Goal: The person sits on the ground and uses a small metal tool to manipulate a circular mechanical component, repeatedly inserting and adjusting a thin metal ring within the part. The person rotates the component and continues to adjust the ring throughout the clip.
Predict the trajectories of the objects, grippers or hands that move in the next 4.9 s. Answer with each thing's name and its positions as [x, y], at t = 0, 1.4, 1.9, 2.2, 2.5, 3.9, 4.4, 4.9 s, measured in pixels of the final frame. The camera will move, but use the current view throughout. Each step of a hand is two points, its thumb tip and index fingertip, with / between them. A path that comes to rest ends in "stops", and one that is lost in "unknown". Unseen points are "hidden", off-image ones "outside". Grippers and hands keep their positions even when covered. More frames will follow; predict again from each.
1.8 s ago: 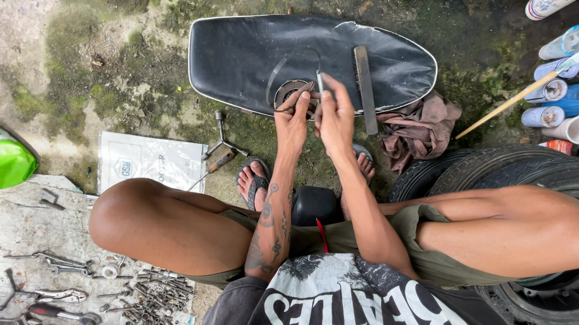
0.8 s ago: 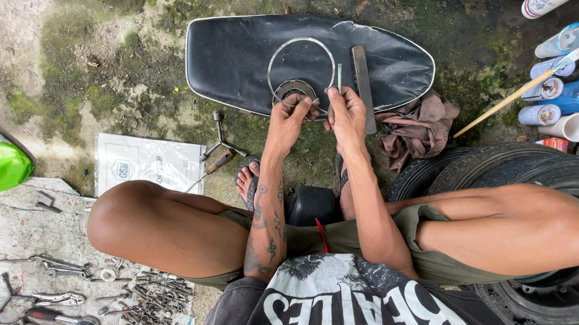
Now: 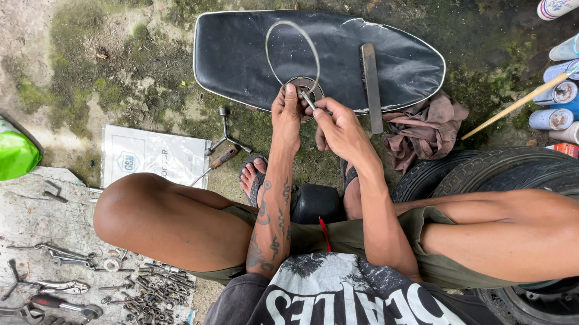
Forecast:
thin metal ring: [292, 56] [321, 78] [324, 81] [305, 89] [293, 90] [302, 100] stops
small flat-tipped metal tool: [309, 102] [353, 81] [360, 80] [347, 87] [346, 96] [344, 84] stops
left hand: [289, 84]/[300, 97] [314, 93]/[322, 110] [305, 87]/[314, 92] [279, 86]/[284, 78] [270, 100]/[275, 90] [284, 108]/[286, 109] [282, 105]/[282, 101] [281, 104]/[280, 98]
right hand: [317, 111]/[307, 111] [342, 92]/[339, 95] [346, 90]/[343, 95] [342, 94]/[337, 97] [340, 105]/[345, 102] [323, 105]/[326, 92] [326, 101]/[323, 91] [325, 95]/[325, 89]

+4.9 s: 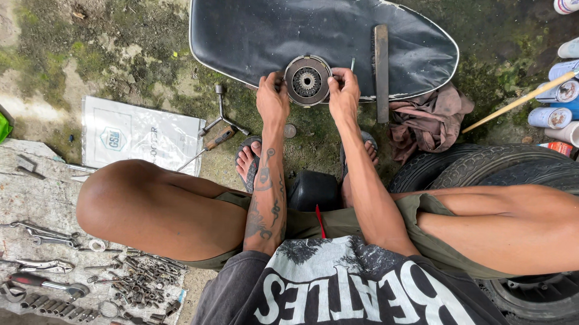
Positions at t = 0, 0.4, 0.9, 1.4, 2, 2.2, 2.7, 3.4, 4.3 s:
left hand: [285, 84]/[284, 78] [286, 80]/[283, 77] [284, 73]/[283, 65] [285, 75]/[283, 70] [284, 67]/[284, 64] [279, 83]/[282, 77] [282, 80]/[281, 77] [286, 79]/[283, 84] [284, 81]/[280, 80]

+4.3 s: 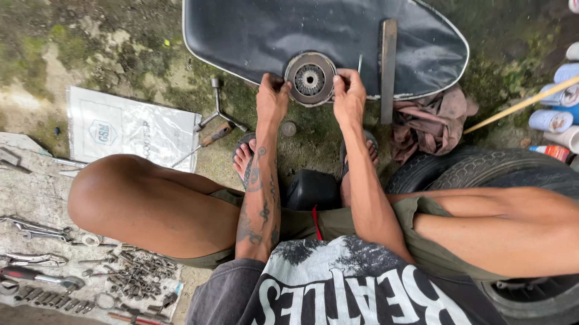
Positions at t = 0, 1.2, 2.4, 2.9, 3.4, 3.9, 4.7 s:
thin metal ring: [311, 79] [323, 93] [308, 80] [308, 81] [309, 80] [305, 79] [310, 81]
left hand: [285, 83]/[280, 83] [293, 82]/[304, 72] [290, 98]/[283, 83] [292, 101]/[284, 82] [297, 105]/[283, 73] [297, 103]/[278, 70] [286, 84]/[283, 85]
right hand: [337, 78]/[337, 73] [353, 83]/[350, 74] [326, 99]/[334, 68] [320, 104]/[334, 65] [333, 88]/[335, 77] [331, 82]/[329, 76] [334, 83]/[335, 75]

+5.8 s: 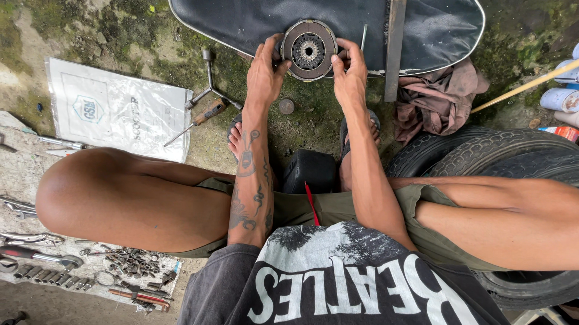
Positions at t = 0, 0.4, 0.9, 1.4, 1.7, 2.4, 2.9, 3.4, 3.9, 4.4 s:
thin metal ring: [308, 51] [310, 50] [311, 49] [343, 42] [335, 70] [333, 66] [328, 68] stops
left hand: [288, 64]/[281, 35] [293, 63]/[282, 36] [291, 63]/[278, 39] [311, 48]/[316, 31] [337, 74]/[342, 81] [317, 63]/[319, 64] [336, 93]/[322, 40] [333, 85]/[329, 38] [327, 78]/[321, 31] [321, 74]/[318, 33]
right hand: [335, 58]/[336, 41] [336, 56]/[339, 46] [339, 55]/[339, 47] [364, 72]/[369, 48] [323, 101]/[356, 25] [320, 82]/[342, 38] [318, 108]/[328, 46] [316, 101]/[330, 46] [310, 108]/[339, 39] [305, 117]/[342, 39]

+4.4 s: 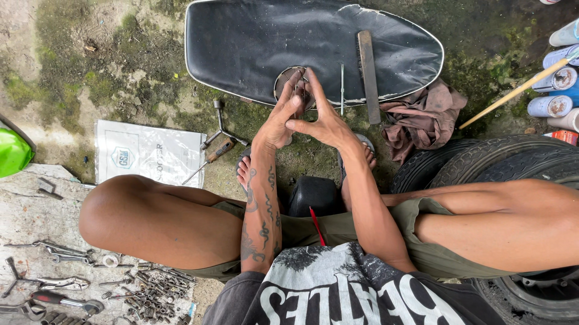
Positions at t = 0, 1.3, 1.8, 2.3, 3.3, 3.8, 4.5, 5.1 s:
left hand: [298, 97]/[296, 70] [306, 97]/[303, 75] [308, 97]/[305, 72] [286, 87]/[279, 79] [272, 88]/[273, 82] [276, 90]/[275, 84] [279, 95]/[275, 86] [279, 94]/[275, 85]
right hand: [286, 129]/[311, 69] [293, 126]/[306, 81] [292, 126]/[306, 81] [315, 93]/[315, 84] [319, 85]/[319, 80] [319, 85]/[319, 78] [322, 89]/[321, 83] [318, 91]/[318, 81]

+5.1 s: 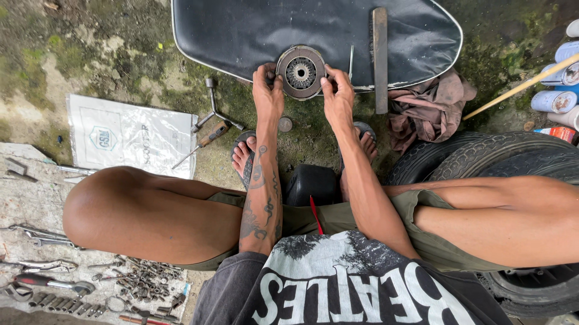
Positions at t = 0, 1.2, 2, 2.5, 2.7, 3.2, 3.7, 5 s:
thin metal ring: [300, 73] [320, 96] [311, 83] [315, 81] [309, 76] [300, 74] stops
left hand: [279, 78]/[275, 68] [320, 98]/[311, 63] [310, 87]/[309, 54] [317, 86]/[314, 56] [310, 78]/[297, 50] [275, 77]/[272, 61] stops
right hand: [324, 78]/[324, 67] [313, 119]/[328, 70] [306, 113]/[327, 61] [309, 107]/[325, 63] [311, 98]/[315, 70] [324, 83]/[322, 79] [324, 82]/[329, 67] [327, 75]/[325, 69]

